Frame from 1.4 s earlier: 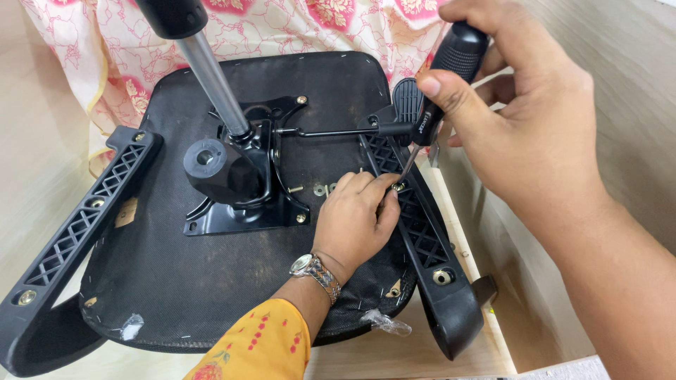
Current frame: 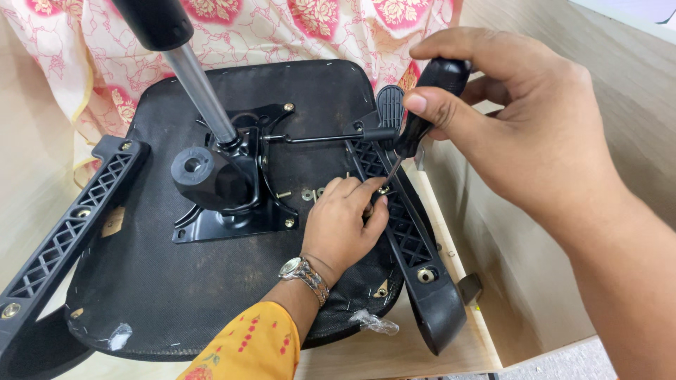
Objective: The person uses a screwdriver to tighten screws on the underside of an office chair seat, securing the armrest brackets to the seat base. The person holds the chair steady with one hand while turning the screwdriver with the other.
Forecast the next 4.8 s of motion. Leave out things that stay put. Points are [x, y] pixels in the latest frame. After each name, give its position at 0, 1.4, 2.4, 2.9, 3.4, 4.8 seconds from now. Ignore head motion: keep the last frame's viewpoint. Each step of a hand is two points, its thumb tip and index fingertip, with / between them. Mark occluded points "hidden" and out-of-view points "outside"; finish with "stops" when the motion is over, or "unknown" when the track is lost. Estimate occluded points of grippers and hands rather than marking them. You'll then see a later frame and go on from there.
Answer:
black-handled screwdriver: [421, 114] [433, 106] [410, 114] [419, 107] stops
right hand: [417, 104]/[425, 48] [429, 80]/[458, 29] [383, 106]/[428, 38] [424, 91]/[427, 37] [425, 94]/[433, 35] [418, 90]/[432, 38]

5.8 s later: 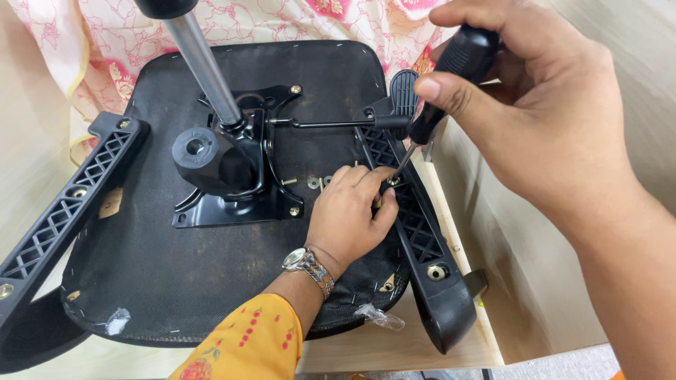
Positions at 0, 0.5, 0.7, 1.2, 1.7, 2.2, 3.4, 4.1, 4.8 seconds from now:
black-handled screwdriver: [439, 99] [439, 93] [435, 96] [435, 92] [441, 90] [424, 95] [435, 102] [435, 112] [420, 109]
left hand: [391, 194]/[392, 174] [391, 194]/[392, 172] [392, 193]/[391, 172] [392, 194]/[392, 172] [391, 194]/[392, 172] [391, 195]/[390, 173] [390, 195]/[391, 173] [386, 193]/[391, 175] [391, 176]/[391, 166]
right hand: [430, 86]/[439, 21] [421, 84]/[451, 11] [419, 84]/[435, 5] [430, 73]/[456, 15] [414, 74]/[452, 8] [397, 84]/[434, 19] [432, 63]/[426, 28] [420, 113]/[432, 55] [411, 112]/[436, 63]

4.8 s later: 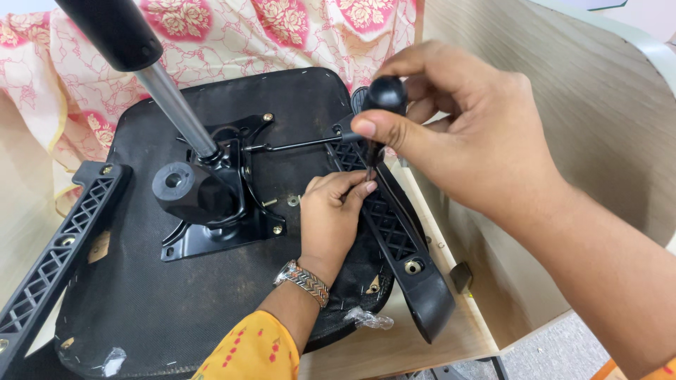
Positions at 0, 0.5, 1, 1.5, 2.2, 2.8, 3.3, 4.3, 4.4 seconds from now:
black-handled screwdriver: [379, 122] [380, 125] [397, 111] [394, 122] [384, 119] [386, 117] [384, 116] [387, 105] [384, 108]
right hand: [371, 126]/[387, 81] [396, 119]/[363, 80] [399, 102]/[398, 55] [406, 108]/[364, 59] [391, 100]/[364, 58] [375, 106]/[373, 64] [388, 120]/[371, 79] [370, 93]/[387, 41] [367, 93]/[382, 42]

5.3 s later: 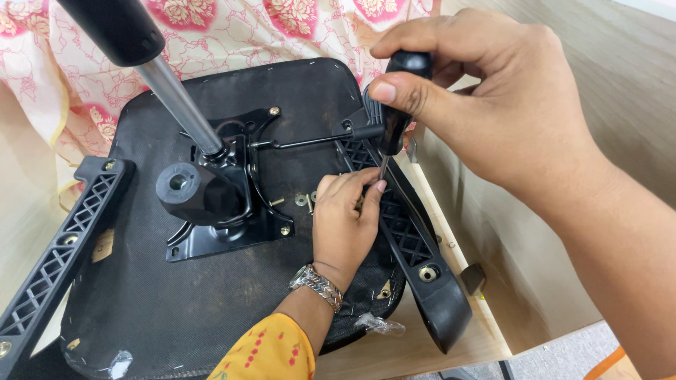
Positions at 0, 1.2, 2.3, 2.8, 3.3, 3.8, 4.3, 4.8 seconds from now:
black-handled screwdriver: [399, 110] [394, 111] [402, 112] [402, 115] [394, 127] [393, 124] [404, 112] [403, 108]
right hand: [379, 92]/[386, 54] [394, 109]/[371, 65] [376, 118]/[374, 48] [379, 116]/[390, 74] [390, 120]/[359, 77] [389, 108]/[365, 71] [394, 89]/[393, 58] [407, 74]/[386, 43]

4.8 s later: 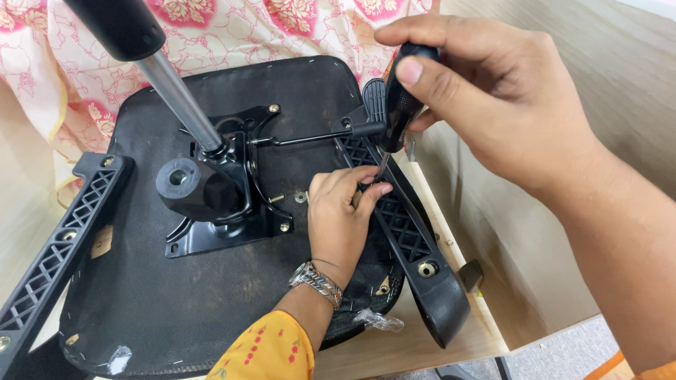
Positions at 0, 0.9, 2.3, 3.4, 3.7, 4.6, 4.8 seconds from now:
black-handled screwdriver: [402, 106] [387, 111] [392, 107] [377, 113] [391, 106] [384, 106] [384, 109]
left hand: [383, 185]/[372, 172] [381, 182]/[377, 176] [379, 181]/[379, 172] [377, 181]/[380, 172] [376, 181]/[381, 170] [371, 178]/[376, 170] [377, 182]/[377, 171]
right hand: [406, 71]/[385, 40] [383, 106]/[371, 55] [382, 104]/[379, 49] [388, 105]/[354, 57] [376, 107]/[392, 45] [374, 100]/[374, 38] [381, 107]/[369, 40]

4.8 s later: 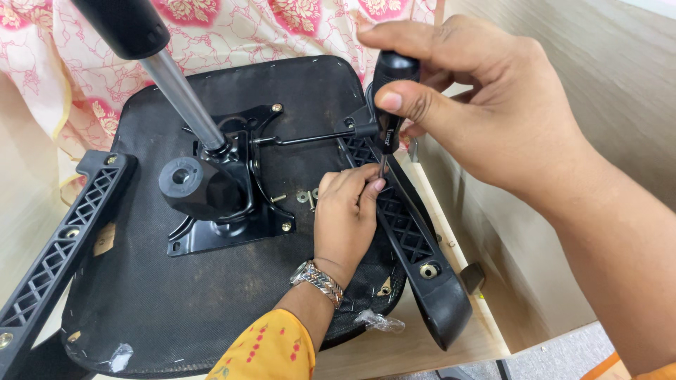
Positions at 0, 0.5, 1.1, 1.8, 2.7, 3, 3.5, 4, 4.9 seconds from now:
black-handled screwdriver: [391, 108] [388, 106] [392, 103] [399, 103] [396, 104] [399, 100] [397, 105] [402, 105] [404, 110]
right hand: [387, 105]/[377, 37] [381, 104]/[378, 43] [401, 84]/[377, 30] [383, 101]/[384, 32] [407, 103]/[380, 18] [399, 102]/[384, 39] [403, 92]/[378, 33] [385, 110]/[391, 50] [383, 107]/[400, 55]

